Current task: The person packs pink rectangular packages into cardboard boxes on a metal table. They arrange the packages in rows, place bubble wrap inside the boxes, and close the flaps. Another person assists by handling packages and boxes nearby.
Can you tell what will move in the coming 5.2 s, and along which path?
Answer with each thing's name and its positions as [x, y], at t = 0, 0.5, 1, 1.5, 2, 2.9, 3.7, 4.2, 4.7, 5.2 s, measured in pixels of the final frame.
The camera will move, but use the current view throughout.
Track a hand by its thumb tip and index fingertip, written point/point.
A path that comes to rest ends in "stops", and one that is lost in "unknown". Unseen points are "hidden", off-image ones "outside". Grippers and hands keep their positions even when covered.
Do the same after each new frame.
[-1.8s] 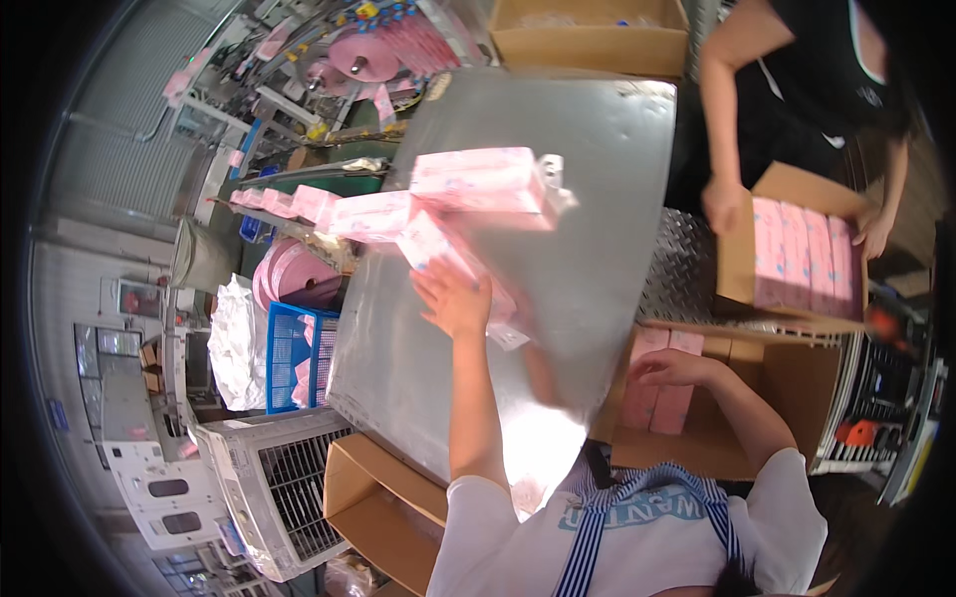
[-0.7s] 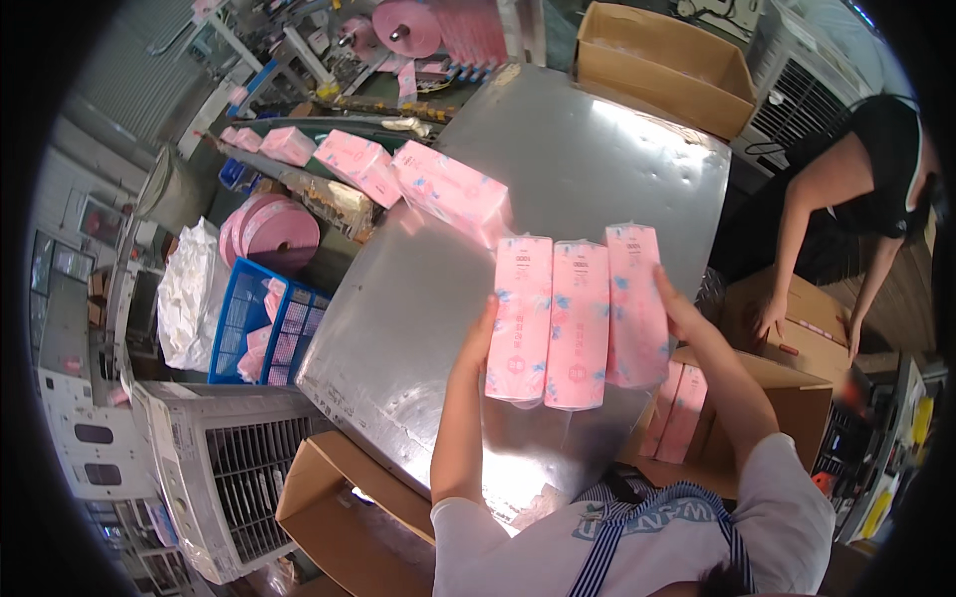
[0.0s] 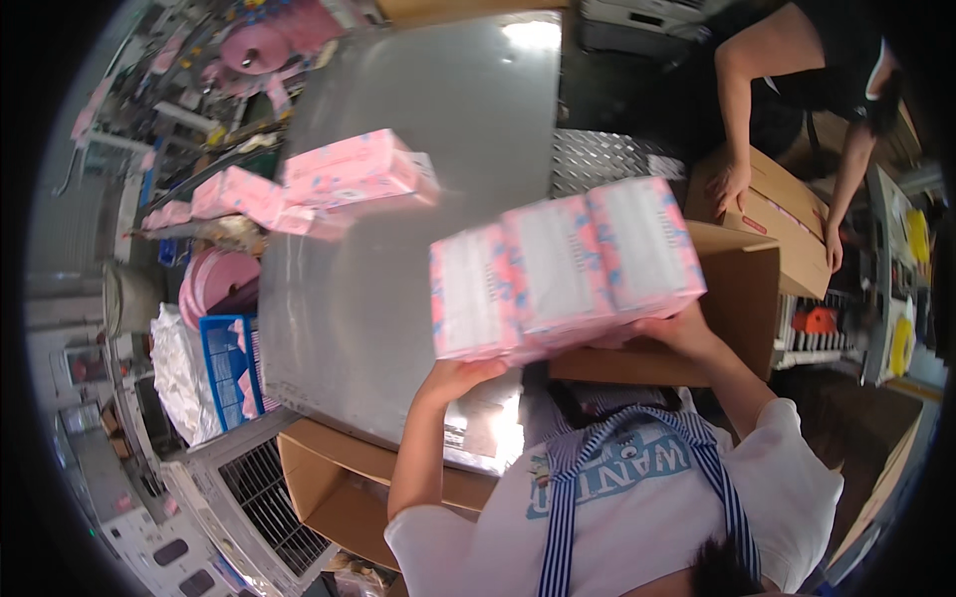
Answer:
pink tissue package: [559, 272] [705, 301] [699, 298] [690, 300] [671, 294] stops
pink tissue package: [475, 296] [661, 289] [657, 296] [655, 303] [634, 305] hidden hidden hidden hidden hidden
pink tissue package: [645, 251] [730, 291] [721, 295] [700, 324] [699, 315] hidden hidden [700, 309] stops
pink tissue package: [348, 167] [348, 167] [348, 167] [348, 167] [348, 167] [434, 156] [688, 324] [619, 305] hidden hidden
pink tissue package: [261, 200] [261, 200] [261, 200] [261, 200] [261, 200] [392, 295] [624, 320] [583, 295] stops
pink tissue package: hidden hidden hidden hidden hidden [373, 177] [373, 177] [373, 177] [444, 179] [442, 168]
pink tissue package: hidden hidden hidden hidden hidden [279, 181] [279, 181] [279, 181] [279, 181] [344, 198]
left hand: [505, 368]/[497, 330] [647, 317]/[630, 266] [638, 319]/[631, 265] [643, 303]/[652, 269] [629, 325]/[629, 306] [404, 327]/[352, 309] [616, 352]/[588, 298] [553, 260]/[543, 235] [434, 160]/[423, 149] [410, 187]/[401, 175]
right hand: [636, 324]/[639, 276] [715, 344]/[741, 300] [686, 351]/[683, 295] [687, 297]/[663, 274] [669, 297]/[684, 265] [443, 164]/[406, 129] [694, 345]/[698, 302] [630, 319]/[639, 290] [494, 213]/[491, 172] [465, 204]/[465, 163]

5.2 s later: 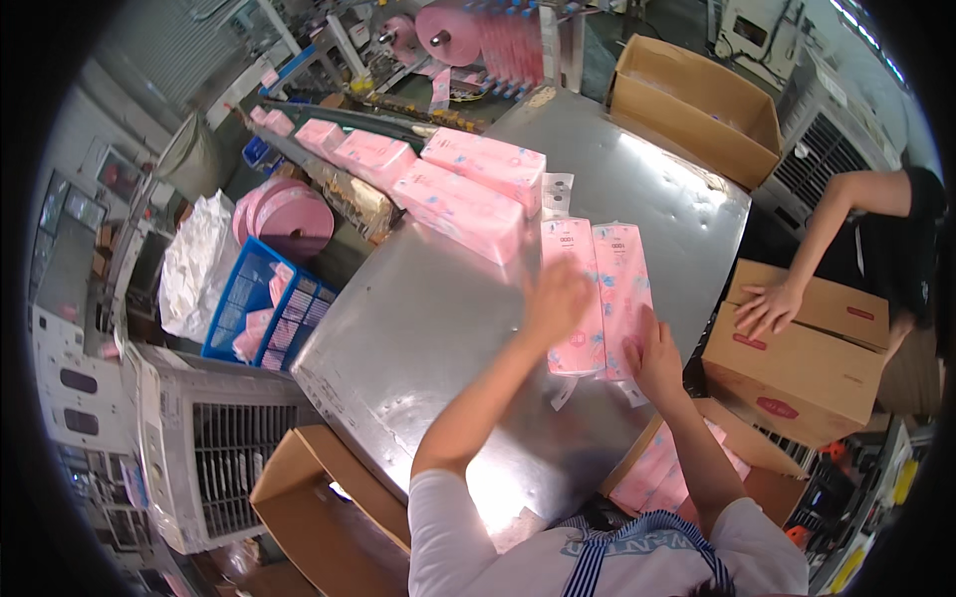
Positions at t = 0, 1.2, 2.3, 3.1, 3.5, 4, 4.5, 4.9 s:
pink tissue package: [623, 298] [531, 464] [533, 473] [501, 471] [501, 471] [501, 471] [501, 471] [491, 471]
pink tissue package: [571, 296] [480, 526] [494, 512] [466, 511] [466, 511] [466, 511] [466, 511] [454, 510]
pink tissue package: [456, 210] [427, 587] [446, 551] [446, 551] [446, 551] [446, 551] [422, 527] [415, 534]
small adhesive hook packets: hidden hidden [370, 516] [685, 525] [645, 537] [686, 508] hidden hidden
left hand: [588, 298]/[584, 280] [442, 548]/[436, 543] [364, 520]/[362, 520] [681, 520]/[681, 508] [652, 518]/[654, 513] [677, 505]/[679, 492] [412, 513]/[377, 508] [410, 519]/[375, 510]
right hand: [629, 344]/[648, 309] [549, 498]/[544, 456] [559, 492]/[557, 458] [697, 526]/[691, 520] [722, 454]/[718, 456] [697, 523]/[698, 515] [713, 472]/[710, 468] [669, 511]/[671, 506]

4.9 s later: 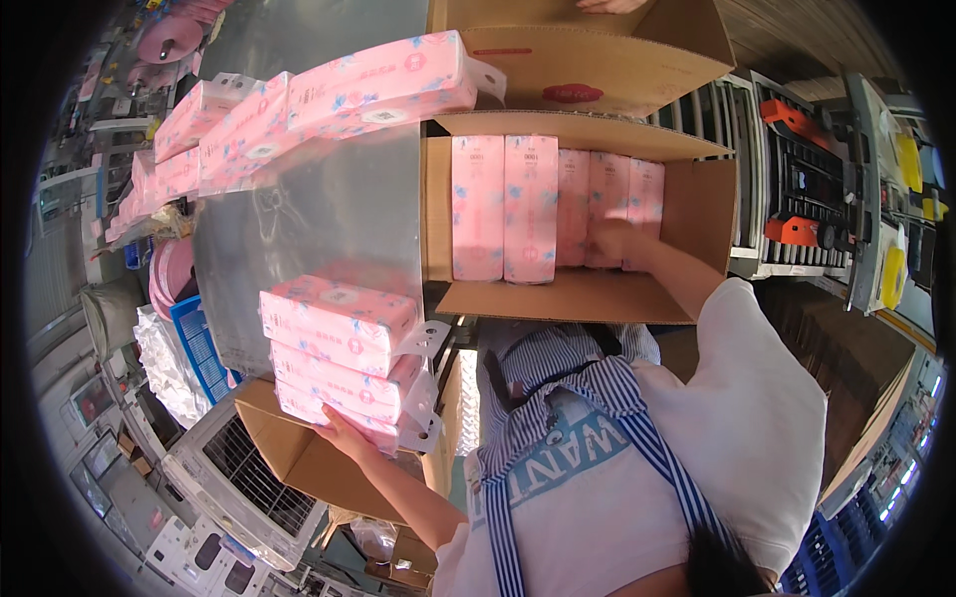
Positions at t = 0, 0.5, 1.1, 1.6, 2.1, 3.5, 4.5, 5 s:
pink tissue package: [338, 322] [346, 268] [333, 241] [592, 174] [775, 224] [729, 229] hidden hidden
pink tissue package: [341, 376] [340, 320] [329, 306] [472, 188] [670, 201] [651, 211] [651, 211] hidden
pink tissue package: [341, 416] [325, 363] [294, 356] [364, 223] [590, 166] [628, 209] [628, 209] hidden
cardboard box: [575, 216] [575, 216] [575, 216] [575, 216] [575, 216] [658, 219] [699, 218] [780, 188]
left hand: [324, 405]/[315, 416] [310, 359]/[316, 345] [326, 377]/[308, 353] [383, 288]/[365, 245] [576, 252]/[585, 222] [439, 226]/[407, 211] [557, 229]/[527, 205] [620, 210]/[595, 201]
right hand: [596, 256]/[599, 249] [517, 200]/[513, 186] [361, 293]/[317, 209] [544, 304]/[547, 235] [773, 299]/[766, 257] [749, 239]/[755, 235] [713, 204]/[738, 187] [765, 163]/[779, 158]

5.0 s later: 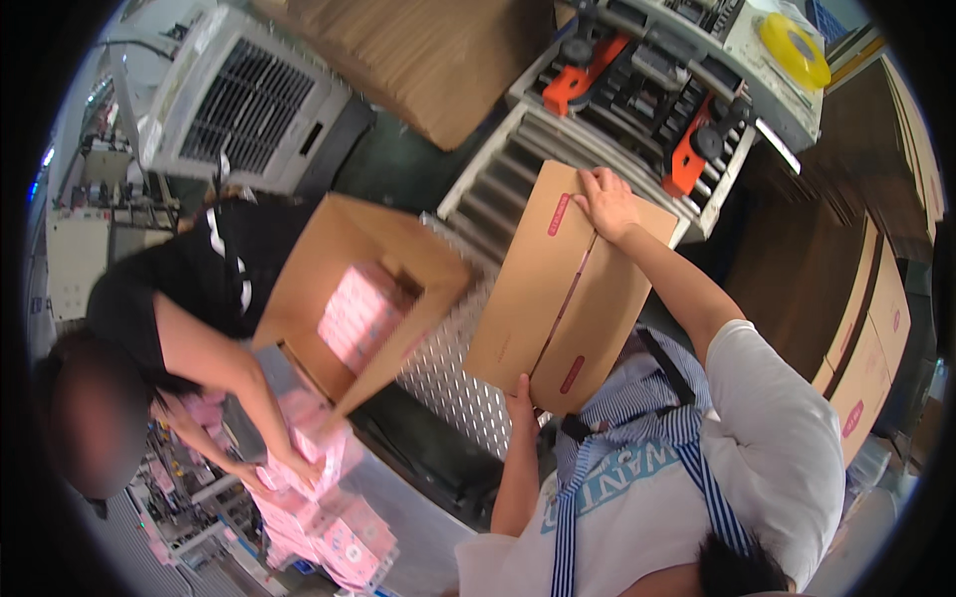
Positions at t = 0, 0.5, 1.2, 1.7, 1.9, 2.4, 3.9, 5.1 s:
cardboard box: [568, 287] [647, 84] [694, 56] [750, 142] [750, 142] hidden hidden hidden
cardboard box: [869, 343] [869, 343] [869, 343] [869, 343] [869, 343] [867, 397] [528, 472] [506, 423]
left hand: [527, 375]/[516, 373] [538, 223]/[492, 228] [606, 284]/[594, 273] [510, 440]/[512, 442] [509, 411]/[512, 412] [589, 357]/[586, 363] [447, 444]/[439, 440] [484, 457]/[478, 432]
right hand: [580, 196]/[584, 169] [627, 108]/[615, 92] [644, 168]/[641, 133] [734, 313]/[746, 287] [799, 354]/[812, 339] [801, 454]/[807, 452] [591, 455]/[591, 458] [576, 444]/[554, 416]

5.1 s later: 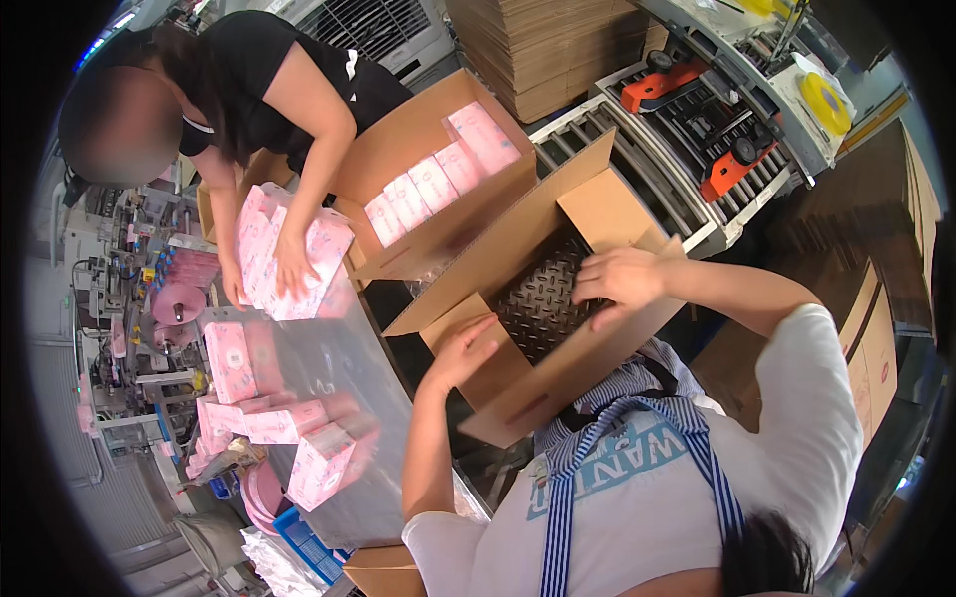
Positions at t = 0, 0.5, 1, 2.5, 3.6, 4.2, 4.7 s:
cardboard box: [541, 291] [547, 302] [531, 313] [558, 294] [447, 354] stops
pink tissue package: hidden hidden hidden [341, 402] [368, 365] [367, 431] [361, 434]
pink tissue package: hidden hidden hidden [328, 464] [328, 464] [375, 467] [382, 468]
pink tissue package: hidden hidden hidden [255, 430] [255, 430] [359, 506] [386, 503]
pink tissue package: hidden hidden hidden [221, 435] [258, 435] [337, 537] [373, 539]
pink tissue package: hidden hidden hidden hidden [222, 418] [222, 418] [278, 416]
left hand: [495, 347]/[496, 321] [524, 346]/[520, 324] [419, 380]/[417, 374] [476, 366]/[453, 357] [261, 409]/[243, 428] [376, 522]/[356, 539] [382, 537]/[390, 534]
right hand: [604, 330]/[587, 299] [600, 295]/[591, 279] [655, 245]/[644, 257] [678, 219]/[676, 212] [382, 414]/[351, 373] [350, 438]/[345, 417] [300, 386]/[277, 371]

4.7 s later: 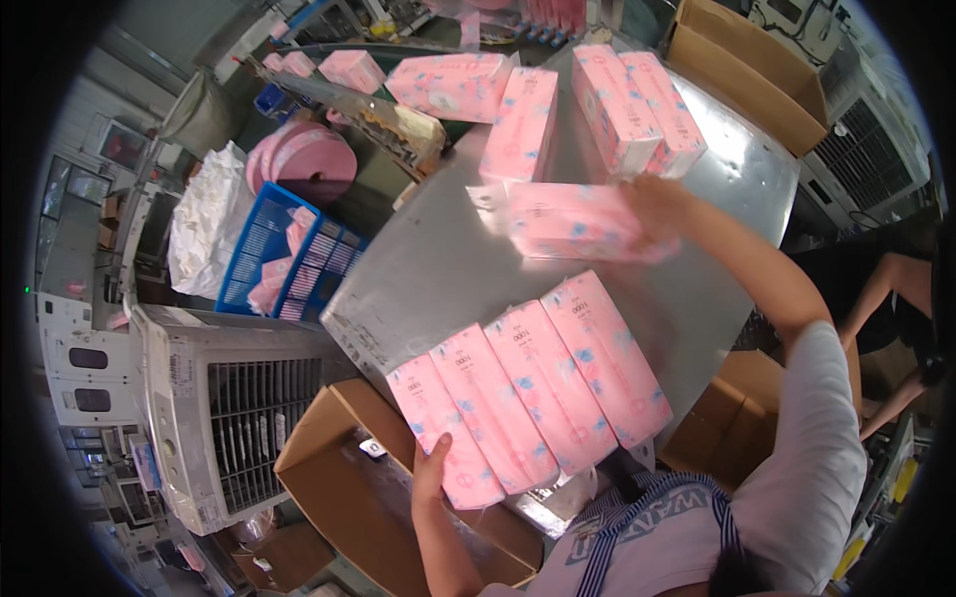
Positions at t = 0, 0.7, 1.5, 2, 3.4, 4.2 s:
pink tissue package: [606, 358] [696, 453] [744, 460] hidden [756, 446] [756, 446]
pink tissue package: [550, 387] [621, 447] [720, 447] hidden [742, 434] [742, 434]
pink tissue package: [494, 409] [558, 431] [703, 432] hidden [729, 423] [729, 423]
pink tissue package: [444, 431] [551, 449] [711, 421] hidden [719, 415] [719, 415]
pink tissue package: [586, 221] [780, 463] [779, 472] hidden [771, 459] [771, 459]
left hand: [448, 435]/[433, 421] [517, 396]/[541, 402] [699, 463]/[702, 426] [723, 453]/[725, 435] [677, 485]/[681, 478] [447, 527]/[417, 525]
right hand: [638, 246]/[627, 191] [776, 412]/[750, 412] [732, 473]/[753, 455] [717, 471]/[733, 449] [704, 466]/[704, 454] [671, 470]/[671, 464]

